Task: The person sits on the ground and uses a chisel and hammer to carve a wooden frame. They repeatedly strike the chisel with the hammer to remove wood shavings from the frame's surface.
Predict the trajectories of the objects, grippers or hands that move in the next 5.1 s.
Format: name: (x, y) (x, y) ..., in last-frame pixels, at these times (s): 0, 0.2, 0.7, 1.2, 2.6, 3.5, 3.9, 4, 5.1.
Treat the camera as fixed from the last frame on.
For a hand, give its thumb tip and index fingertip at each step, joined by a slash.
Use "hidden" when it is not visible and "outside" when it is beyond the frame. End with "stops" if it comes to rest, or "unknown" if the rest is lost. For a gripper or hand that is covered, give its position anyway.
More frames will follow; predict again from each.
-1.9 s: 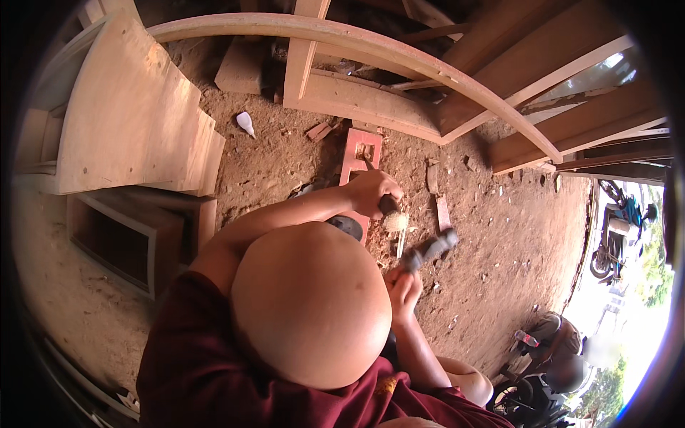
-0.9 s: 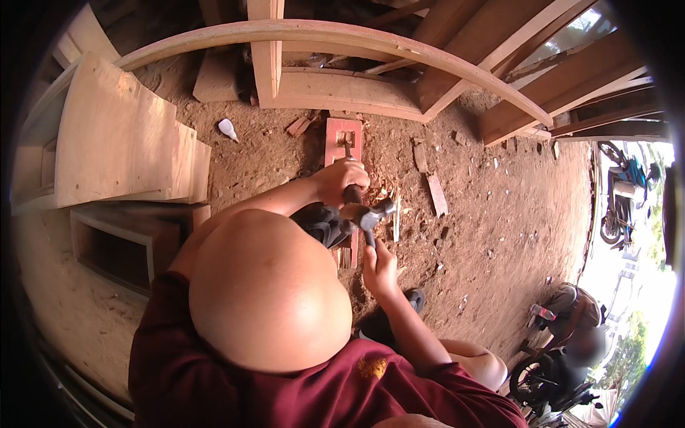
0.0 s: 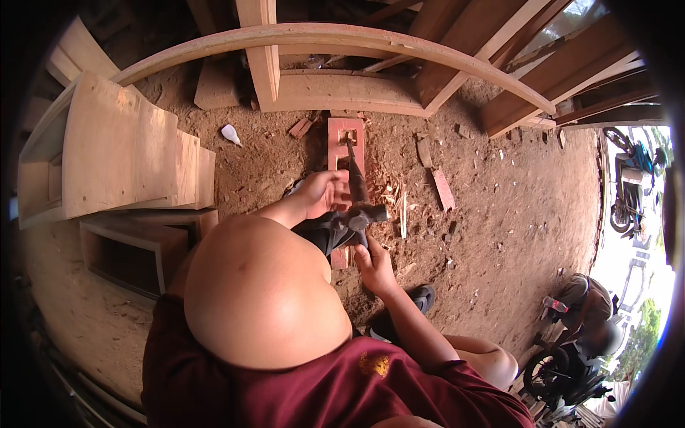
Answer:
ball-peen hammer with black handle: (363, 240) (359, 236) (363, 251) (360, 253) (369, 254) (376, 249) (356, 236) (359, 248) (358, 241)
left hand: (344, 175)/(352, 180) (363, 169)/(364, 179) (357, 170)/(356, 181) (356, 173)/(357, 184) (352, 172)/(351, 182) (362, 164)/(360, 172) (358, 170)/(355, 178) (358, 170)/(356, 178) (351, 172)/(350, 183)
right hand: (355, 247)/(358, 247) (355, 244)/(357, 242) (351, 248)/(357, 249) (349, 259)/(360, 257) (367, 259)/(367, 264) (369, 252)/(369, 253) (352, 243)/(360, 244) (351, 254)/(359, 250) (353, 249)/(366, 247)

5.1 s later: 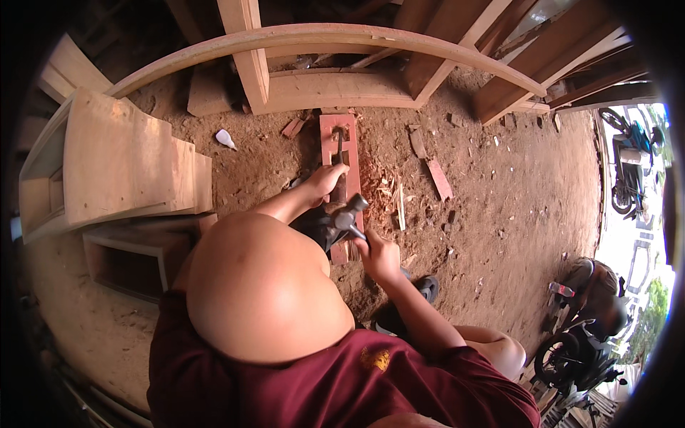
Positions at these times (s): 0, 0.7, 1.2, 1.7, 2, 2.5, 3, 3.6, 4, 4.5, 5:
ball-peen hammer with black handle: (358, 233) (369, 246) (451, 262) (441, 260) (439, 258) (440, 261) (445, 254) (512, 149) (418, 166) (422, 255) (433, 225)
wood-handled chisel: (339, 175) (345, 175) (326, 175) (312, 145) (329, 109) (346, 77) (350, 85) (355, 96) (355, 104) (334, 96) (348, 98)
left hand: (346, 166)/(346, 177) (353, 161)/(352, 170) (332, 181)/(317, 177) (323, 145)/(320, 128) (307, 92)/(342, 111) (359, 83)/(356, 83) (362, 93)/(356, 95) (361, 105)/(359, 101) (360, 113)/(358, 106) (345, 102)/(345, 102) (359, 106)/(354, 103)
right hand: (353, 241)/(366, 239) (358, 246)/(372, 236) (453, 247)/(446, 264) (442, 246)/(437, 263) (440, 239)/(435, 256) (441, 239)/(437, 255) (445, 237)/(442, 251) (523, 148)/(493, 155) (410, 137)/(409, 158) (420, 238)/(416, 254) (437, 205)/(426, 219)

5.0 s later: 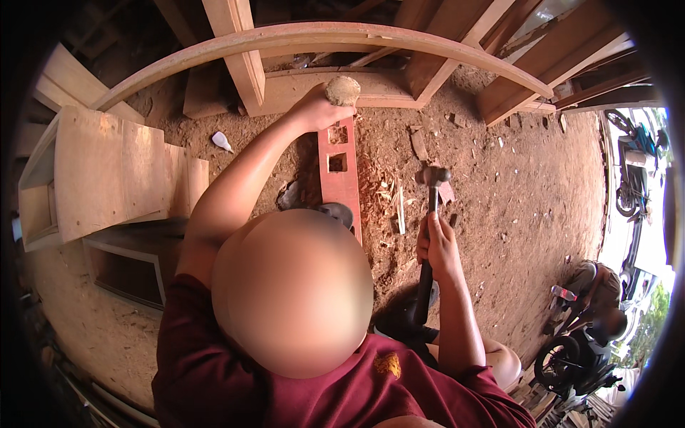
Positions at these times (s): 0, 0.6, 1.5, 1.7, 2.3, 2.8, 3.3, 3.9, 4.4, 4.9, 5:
ball-peen hammer with black handle: (430, 233) (486, 150) (433, 203) (446, 179) (406, 196) (426, 263) (428, 260) (451, 213) (455, 157) (380, 189) (397, 219)
wood-handled chisel: (341, 102) (343, 107) (346, 104) (347, 104) (348, 106) (340, 106) (345, 116) (352, 124) (348, 130) (343, 153) (347, 158)
left hand: (353, 110)/(348, 106) (353, 115)/(352, 111) (355, 111)/(354, 108) (356, 112)/(355, 109) (356, 115)/(355, 114) (347, 115)/(347, 112) (357, 128)/(357, 123) (363, 135)/(362, 128) (359, 139)/(358, 128) (356, 164)/(359, 152) (357, 168)/(357, 157)
right hand: (434, 213)/(423, 228) (479, 154)/(455, 165) (449, 175)/(427, 189) (464, 153)/(439, 174) (404, 168)/(398, 190) (426, 242)/(424, 259) (431, 238)/(423, 255) (462, 195)/(440, 216) (432, 157)/(423, 169) (374, 200)/(388, 207) (377, 223)/(391, 224)

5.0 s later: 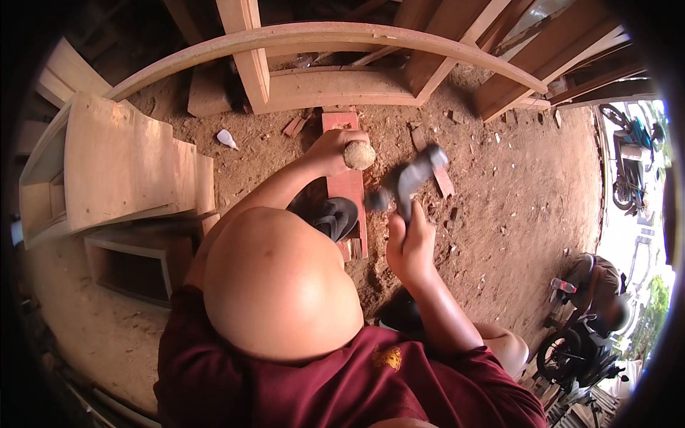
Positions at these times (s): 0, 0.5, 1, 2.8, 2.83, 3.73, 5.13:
ball-peen hammer with black handle: (406, 208) (375, 218) (430, 241) (402, 234) (393, 226) (367, 230) (370, 237)
wood-handled chisel: (354, 153) (354, 166) (365, 174) (361, 164) (361, 164) (352, 175) (354, 183)
left hand: (364, 162)/(363, 152) (362, 176)/(360, 165) (371, 175)/(369, 169) (374, 162)/(370, 156) (372, 163)/(370, 156) (364, 172)/(367, 165) (363, 176)/(365, 168)
right hand: (387, 212)/(399, 214) (369, 229)/(378, 226) (419, 242)/(401, 245) (389, 226)/(378, 223) (381, 221)/(376, 219) (361, 237)/(367, 233) (365, 242)/(377, 240)

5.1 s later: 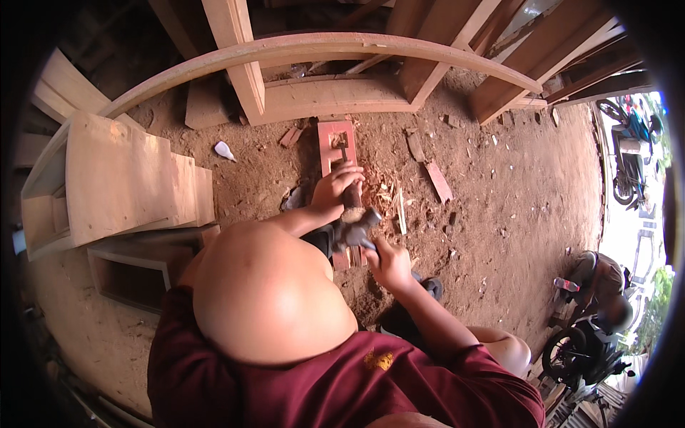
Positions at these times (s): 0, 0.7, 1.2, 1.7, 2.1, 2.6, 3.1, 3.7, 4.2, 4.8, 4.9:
ball-peen hammer with black handle: (367, 244) (403, 263) (429, 283) (404, 276) (410, 269) (402, 222) (399, 240) (460, 259) (488, 251) (517, 257) (539, 261)
wood-handled chisel: (350, 190) (348, 188) (350, 190) (352, 192) (353, 194) (351, 189) (345, 186) (318, 176) (326, 126) (323, 120) (312, 122)
left hand: (359, 183)/(360, 174) (360, 189)/(357, 171) (346, 170)/(352, 182) (352, 171)/(356, 184) (355, 173)/(359, 187) (355, 174)/(357, 189) (347, 170)/(351, 184) (323, 182)/(314, 179) (332, 141)/(320, 135) (318, 131)/(310, 131) (308, 135)/(299, 139)
right hand: (362, 249)/(375, 246) (398, 258)/(393, 266) (417, 288)/(421, 295) (403, 280)/(417, 269) (406, 260)/(422, 248) (407, 238)/(422, 235) (400, 251)/(416, 241) (462, 266)/(465, 275) (487, 250)/(482, 265) (520, 254)/(510, 269) (545, 255)/(532, 269)

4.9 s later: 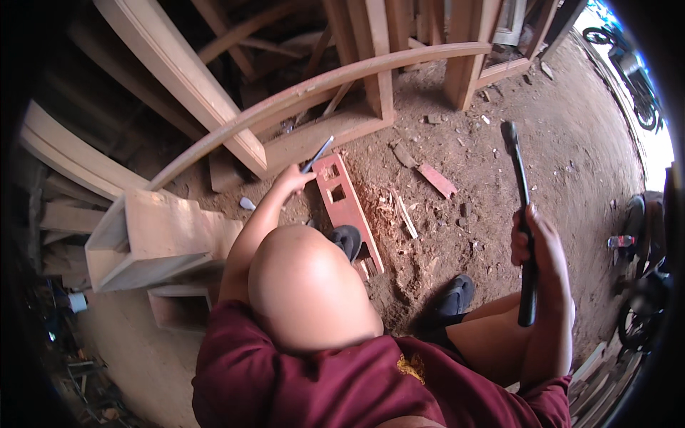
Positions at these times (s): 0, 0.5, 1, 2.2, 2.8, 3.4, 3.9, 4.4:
ball-peen hammer with black handle: (526, 214) (562, 171) (564, 258) (567, 262) (558, 267) (541, 276) (574, 282) (564, 294)
wood-handled chisel: (310, 164) (291, 126) (424, 211) (421, 197) (447, 202) (436, 217) (453, 232) (449, 234)
left hand: (311, 174)/(304, 180) (315, 113)/(332, 98) (477, 146)/(459, 174) (465, 201)/(447, 207) (476, 235)/(471, 230) (480, 241)/(468, 236) (482, 251)/(481, 240) (484, 259)/(477, 247)
right hand: (530, 204)/(522, 225) (576, 137)/(567, 146) (574, 228)/(564, 236) (570, 237)/(562, 233) (570, 248)/(548, 242) (554, 260)/(529, 256) (591, 257)/(566, 258) (583, 274)/(552, 279)

